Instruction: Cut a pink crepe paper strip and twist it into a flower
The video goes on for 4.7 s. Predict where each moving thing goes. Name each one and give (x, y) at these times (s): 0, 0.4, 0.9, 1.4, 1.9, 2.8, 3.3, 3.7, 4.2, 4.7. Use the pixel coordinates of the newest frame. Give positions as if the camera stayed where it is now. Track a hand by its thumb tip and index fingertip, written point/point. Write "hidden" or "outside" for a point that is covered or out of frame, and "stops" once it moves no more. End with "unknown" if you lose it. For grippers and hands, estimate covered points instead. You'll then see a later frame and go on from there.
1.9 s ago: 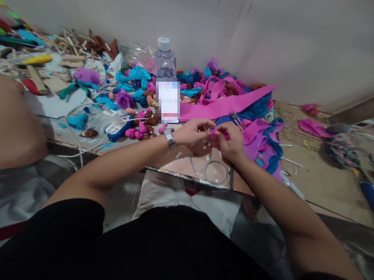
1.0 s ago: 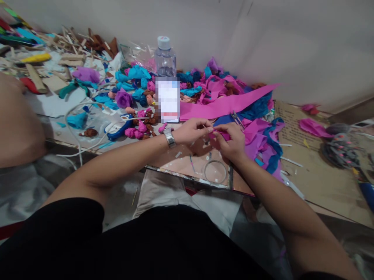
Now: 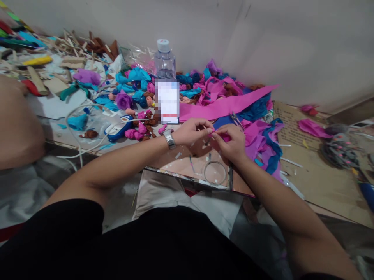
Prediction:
right hand: (212, 133)/(216, 137) (211, 134)/(216, 136) (211, 135)/(216, 136) (209, 138)/(213, 142) (208, 137)/(215, 137) (210, 136)/(211, 132) (211, 135)/(211, 132) (213, 133)/(212, 130) stops

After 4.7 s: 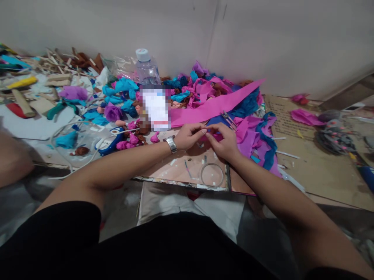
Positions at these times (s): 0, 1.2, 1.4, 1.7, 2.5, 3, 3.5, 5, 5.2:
left hand: (208, 130)/(206, 135) (209, 130)/(205, 132) (208, 131)/(205, 130) stops

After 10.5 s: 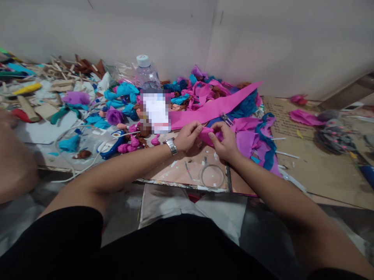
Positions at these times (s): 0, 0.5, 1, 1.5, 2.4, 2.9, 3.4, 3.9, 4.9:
left hand: (204, 126)/(200, 132) (209, 134)/(206, 134) (205, 129)/(205, 132) (206, 131)/(208, 133) (208, 132)/(206, 132) (205, 127)/(205, 131) (207, 131)/(208, 132) (208, 131)/(206, 136) (205, 129)/(201, 135)
right hand: (209, 133)/(211, 131) (204, 136)/(205, 132) (206, 135)/(205, 130) (205, 135)/(202, 130) stops

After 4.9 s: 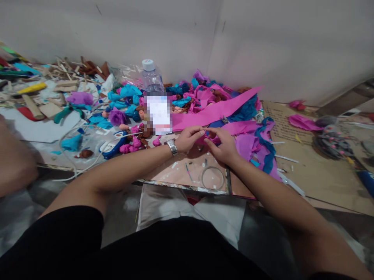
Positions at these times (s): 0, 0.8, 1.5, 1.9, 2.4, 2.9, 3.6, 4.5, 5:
left hand: (206, 131)/(202, 137) (208, 138)/(213, 137) (207, 136)/(208, 142) (206, 135)/(214, 133) (206, 137)/(212, 138) (204, 129)/(200, 134) (205, 130)/(202, 124) (206, 132)/(208, 132) (208, 134)/(210, 132)
right hand: (204, 139)/(204, 130) (205, 139)/(203, 133) (205, 140)/(203, 133) (207, 139)/(205, 131) (207, 140)/(202, 132) (213, 133)/(212, 128) (212, 133)/(210, 128) (208, 137)/(205, 129) (208, 137)/(205, 130)

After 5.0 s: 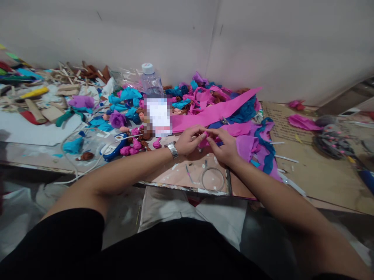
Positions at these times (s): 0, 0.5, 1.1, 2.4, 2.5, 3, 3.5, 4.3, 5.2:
left hand: (207, 136)/(209, 134) (207, 136)/(209, 131) (208, 138)/(208, 132) (207, 138)/(208, 134) (207, 138)/(209, 134) (207, 139)/(207, 126) (207, 139)/(208, 127) (207, 139)/(208, 129) (204, 134)/(205, 129)

